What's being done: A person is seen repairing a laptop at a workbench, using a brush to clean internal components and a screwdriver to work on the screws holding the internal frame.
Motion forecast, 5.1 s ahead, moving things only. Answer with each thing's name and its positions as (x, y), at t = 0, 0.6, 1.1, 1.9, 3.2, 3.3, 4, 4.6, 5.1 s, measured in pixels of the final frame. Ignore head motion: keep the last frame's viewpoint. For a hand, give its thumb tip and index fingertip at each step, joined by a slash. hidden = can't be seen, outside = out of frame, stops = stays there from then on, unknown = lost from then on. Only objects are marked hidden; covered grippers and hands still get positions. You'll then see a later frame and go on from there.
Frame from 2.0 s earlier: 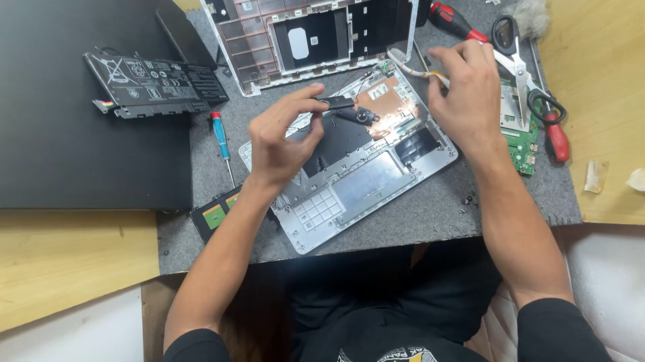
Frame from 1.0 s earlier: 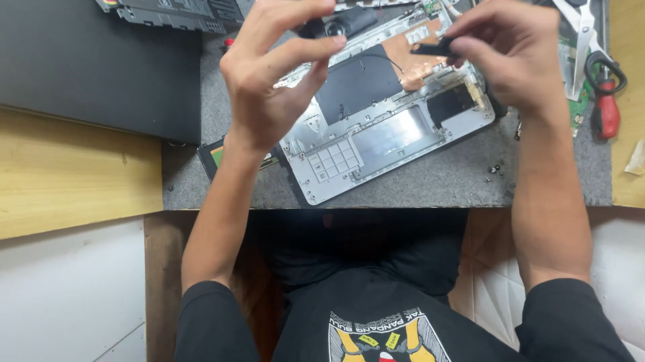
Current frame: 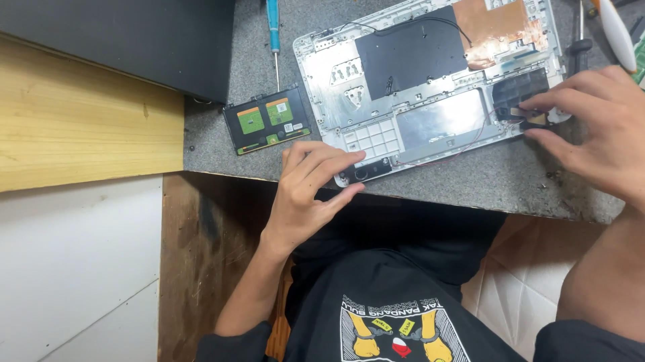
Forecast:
left hand: (365, 182)/(359, 156) (360, 184)/(357, 175) (370, 179)/(345, 186) (502, 140)/(500, 121) (493, 127)/(506, 111) (493, 127)/(506, 111) (507, 127)/(504, 117) (509, 123)/(505, 115) (501, 130)/(514, 103)
right hand: (527, 133)/(527, 106) (533, 126)/(529, 105) (535, 123)/(521, 111) (544, 125)/(557, 113) (548, 113)/(552, 100) (550, 110)/(551, 97) (549, 117)/(564, 98) (549, 114)/(558, 100) (546, 114)/(556, 100)

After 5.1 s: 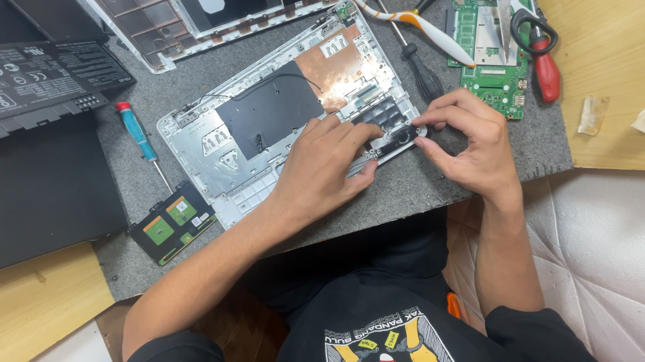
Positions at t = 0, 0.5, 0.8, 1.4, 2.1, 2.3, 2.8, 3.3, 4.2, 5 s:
black laptop speaker module: (396, 138) (394, 139) (396, 139) (406, 134) (404, 132) (402, 133) (405, 129) (411, 133) (411, 134) (409, 144)
long black-handled screwdriver: (409, 51) (409, 51) (409, 51) (409, 51) (409, 51) (409, 51) (412, 36) (424, 44) (477, 51) (463, 62)
small teal screwdriver with red cap: (140, 138) (140, 138) (140, 138) (140, 138) (140, 138) (140, 138) (140, 138) (140, 138) (140, 138) (122, 123)
left hand: (374, 161)/(378, 134) (376, 162)/(371, 159) (381, 167)/(377, 155) (387, 151)/(378, 162) (385, 164)/(405, 145) (384, 165)/(404, 146) (388, 157)/(405, 140) (391, 164)/(413, 145) (390, 145)/(412, 134) (132, 131)/(118, 131)
right hand: (411, 136)/(414, 122) (408, 137)/(412, 125) (407, 132)/(411, 124) (532, 111)/(525, 104) (449, 93)/(446, 87) (421, 95)/(431, 72) (434, 64)/(440, 47) (415, 78)/(433, 43) (501, 57)/(493, 46) (530, 59)/(522, 56)

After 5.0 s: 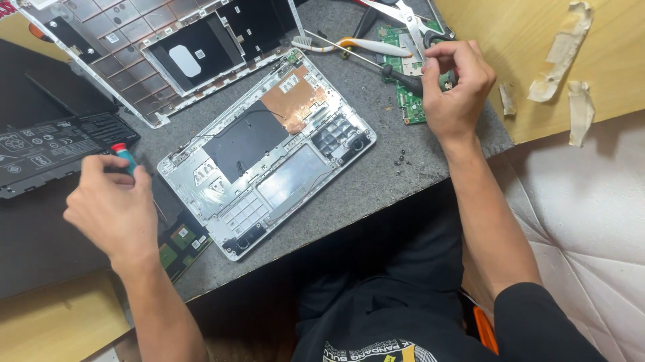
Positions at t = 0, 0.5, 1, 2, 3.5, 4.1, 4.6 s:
small teal screwdriver with red cap: (128, 163) (358, 104) (392, 107) (443, 108) (434, 109) (428, 115) (455, 109)
left hand: (136, 168)/(124, 169) (366, 108)/(351, 69) (399, 116)/(391, 78) (361, 150)/(375, 122) (356, 140)/(351, 140) (353, 141)/(353, 136) (345, 120)/(351, 116)
right hand: (433, 58)/(425, 57) (380, 151)/(370, 150) (379, 154)/(396, 142) (415, 134)/(420, 121) (413, 134)/(418, 121) (410, 134)/(415, 123) (429, 127)/(440, 117)

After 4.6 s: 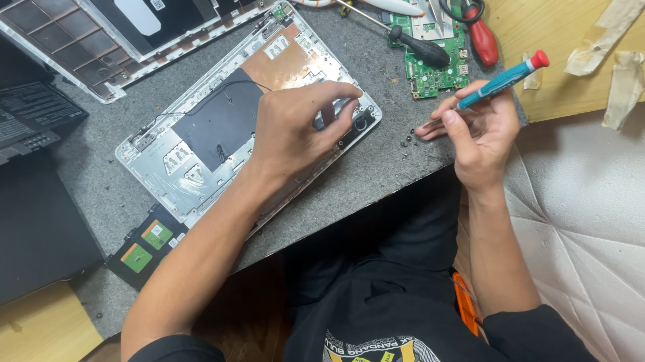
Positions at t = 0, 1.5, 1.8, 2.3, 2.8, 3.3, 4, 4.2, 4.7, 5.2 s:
long black-handled screwdriver: (396, 33) (396, 33) (396, 33) (396, 33) (396, 33) (396, 33) (396, 33) (396, 33) (396, 33) (422, 19)
small teal screwdriver with red cap: (488, 89) outside stops
long red-handled screwdriver: (481, 36) hidden (483, 24) (492, 53) (587, 92) (522, 111) (555, 137) (478, 98) (485, 90) (485, 90)
left hand: (352, 100)/(360, 95) (363, 111)/(373, 107) (365, 117)/(371, 118) (366, 119)/(372, 119) (360, 103)/(346, 42) (335, 82)/(347, 72) (319, 61)/(330, 72) (312, 58)/(326, 79) (311, 57)/(327, 77) (303, 52)/(312, 41)
right hand: (448, 108)/(460, 97) (433, 4)/outside (464, 59)/(487, 28) (483, 79)/(511, 72) (623, 113)/(611, 107) (553, 123)/(542, 111) (521, 87)/(506, 112) (470, 96)/(456, 93) (458, 135)/(463, 67) (441, 29)/(446, 20)

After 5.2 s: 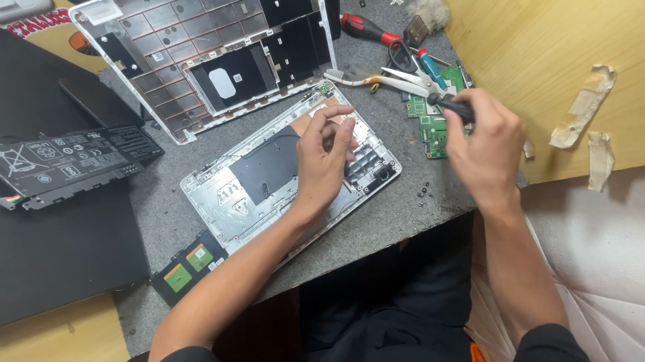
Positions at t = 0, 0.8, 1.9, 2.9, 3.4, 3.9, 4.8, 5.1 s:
long black-handled screwdriver: (434, 99) (523, 154) (548, 192) (578, 192) (574, 192) (573, 199) (551, 209) (552, 208)
left hand: (348, 119)/(353, 111) (370, 144)/(375, 138) (397, 181)/(410, 174) (411, 189)/(411, 180) (410, 194)/(406, 182) (409, 191)/(404, 179) (400, 169)/(398, 159) (404, 173)/(397, 173)
right hand: (450, 108)/(454, 102) (561, 180)/(533, 143) (507, 176)/(490, 183) (539, 179)/(512, 189) (532, 178)/(507, 190) (530, 184)/(504, 188) (507, 189)/(490, 183) (506, 188)/(490, 182)

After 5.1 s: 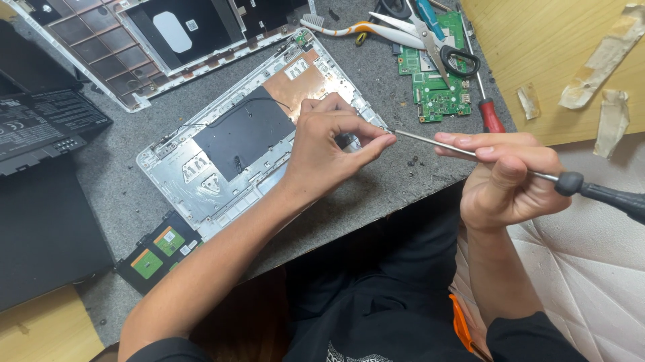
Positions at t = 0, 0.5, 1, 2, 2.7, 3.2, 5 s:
long black-handled screwdriver: (569, 184) (593, 180) (602, 155) (508, 115) (446, 76) (451, 73) (430, 75)
left hand: (395, 142)/(387, 142) (393, 138)/(392, 126) (392, 148)/(391, 118) (356, 113)/(366, 110) (390, 129)/(398, 108) (406, 124)/(415, 112) (400, 120)/(407, 128)
right hand: (518, 161)/(494, 152) (541, 156)/(509, 153) (541, 133)/(506, 133) (456, 106)/(445, 109) (393, 95)/(397, 99) (410, 101)/(395, 92) (498, 61)/(488, 67)

